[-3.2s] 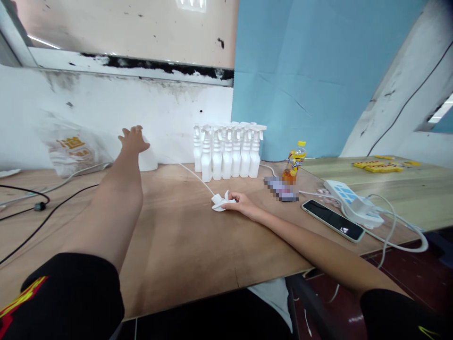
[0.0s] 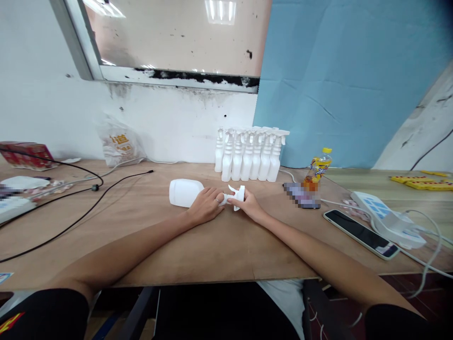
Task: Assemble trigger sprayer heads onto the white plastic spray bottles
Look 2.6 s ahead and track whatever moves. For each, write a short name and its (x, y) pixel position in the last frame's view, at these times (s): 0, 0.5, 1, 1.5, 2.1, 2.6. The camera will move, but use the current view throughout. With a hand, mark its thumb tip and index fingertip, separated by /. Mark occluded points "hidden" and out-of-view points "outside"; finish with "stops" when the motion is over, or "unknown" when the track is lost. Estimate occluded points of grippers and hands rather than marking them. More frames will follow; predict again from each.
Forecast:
left hand: (228, 204)/(226, 203) (225, 204)/(226, 202) (228, 206)/(226, 205) (229, 207)/(227, 201) (230, 208)/(232, 195) (230, 208)/(234, 192)
right hand: (233, 204)/(237, 194) (232, 207)/(236, 199) (233, 208)/(241, 206) (231, 209)/(237, 208) stops

